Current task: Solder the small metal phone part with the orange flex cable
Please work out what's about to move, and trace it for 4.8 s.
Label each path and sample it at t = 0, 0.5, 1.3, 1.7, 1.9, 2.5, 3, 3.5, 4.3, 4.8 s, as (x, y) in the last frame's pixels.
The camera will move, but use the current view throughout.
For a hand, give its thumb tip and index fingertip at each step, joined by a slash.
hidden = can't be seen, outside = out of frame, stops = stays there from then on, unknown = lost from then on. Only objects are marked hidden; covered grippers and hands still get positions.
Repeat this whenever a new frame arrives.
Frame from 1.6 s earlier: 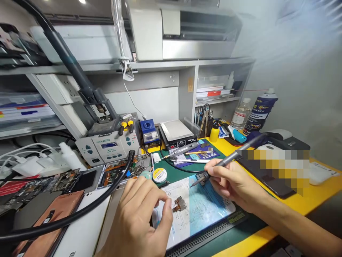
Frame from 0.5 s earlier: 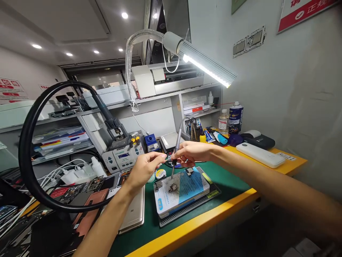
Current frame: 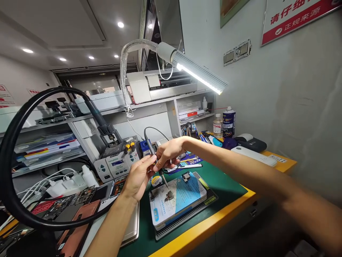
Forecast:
gold-handled craft knife: hidden hidden (182, 147) (172, 160) (173, 162) (174, 163) (174, 164) stops
left hand: (157, 154)/(159, 156) (154, 154)/(155, 156) (162, 158)/(163, 162) (164, 159)/(165, 162) (164, 159)/(165, 163) (165, 159)/(166, 162) stops
right hand: (154, 172)/(154, 172) (184, 158)/(184, 155) (186, 157)/(191, 157) (171, 166)/(173, 167) (170, 167)/(171, 167) (170, 168)/(172, 168) (168, 171)/(172, 171) (169, 176)/(172, 172) (171, 181)/(170, 173) (170, 181)/(170, 175)

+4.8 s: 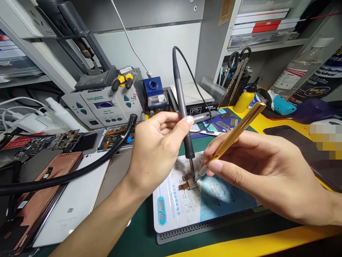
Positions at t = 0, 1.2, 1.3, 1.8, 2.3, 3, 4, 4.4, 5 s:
gray soldering iron: (184, 116) (184, 117) (183, 116) (183, 117) (182, 117) (177, 122) (182, 123) stops
gold-handled craft knife: (231, 140) (232, 142) (229, 144) (239, 137) (240, 137) (225, 129) (222, 138) stops
left hand: (201, 114)/(191, 123) (199, 114)/(192, 122) (198, 113)/(191, 121) (200, 113)/(190, 122) (197, 113)/(189, 121) (185, 114)/(187, 118) (187, 117)/(194, 118) (186, 117)/(192, 119) (183, 117)/(190, 118)
right hand: (205, 173)/(206, 160) (207, 173)/(202, 166) (206, 172)/(203, 167) (210, 168)/(207, 161) (209, 173)/(206, 160) (211, 150)/(206, 138) (206, 167)/(198, 150) (205, 170)/(200, 153) (204, 168)/(199, 156)

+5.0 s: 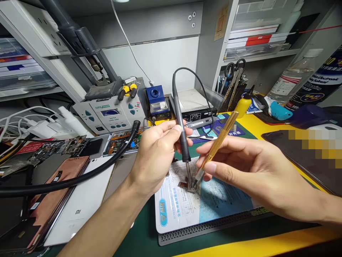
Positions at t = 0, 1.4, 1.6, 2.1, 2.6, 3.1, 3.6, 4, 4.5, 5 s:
gray soldering iron: (181, 130) (182, 129) (182, 129) (181, 128) (175, 126) (170, 102) (130, 43) (151, 76) (158, 79) (152, 75)
gold-handled craft knife: (217, 146) (218, 144) (215, 148) (221, 142) (267, 84) (278, 76) (258, 84) (256, 86) stops
left hand: (182, 124)/(189, 125) (184, 124)/(190, 123) (184, 124)/(190, 124) (183, 123)/(189, 122) (181, 117)/(181, 117) (170, 114)/(169, 110) (151, 63)/(144, 58) (161, 76)/(154, 69) (167, 82)/(160, 76) (160, 81)/(154, 77)
right hand: (200, 171)/(196, 160) (203, 169)/(198, 156) (201, 173)/(195, 161) (203, 168)/(199, 154) (243, 91)/(238, 101) (267, 69)/(254, 76) (249, 80)/(241, 81) (247, 81)/(243, 79) (246, 81)/(243, 79) unknown

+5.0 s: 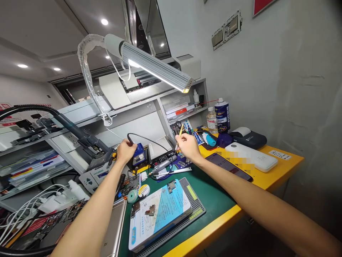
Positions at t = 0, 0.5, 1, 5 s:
gray soldering iron: (130, 141) (129, 144) (129, 147) (134, 151)
gold-handled craft knife: (180, 135) (180, 135) (180, 134) (183, 179)
black smartphone: (229, 167) (229, 167) (229, 167) (245, 185)

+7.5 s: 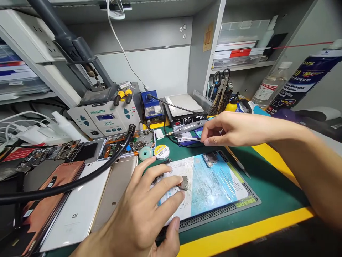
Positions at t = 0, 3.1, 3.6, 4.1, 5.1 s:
gold-handled craft knife: (236, 159) (199, 151) (204, 148) stops
right hand: (205, 145)/(207, 146) (208, 152)/(206, 147) (233, 136)/(222, 135) (223, 84)/(222, 82) (217, 72)/(217, 68)

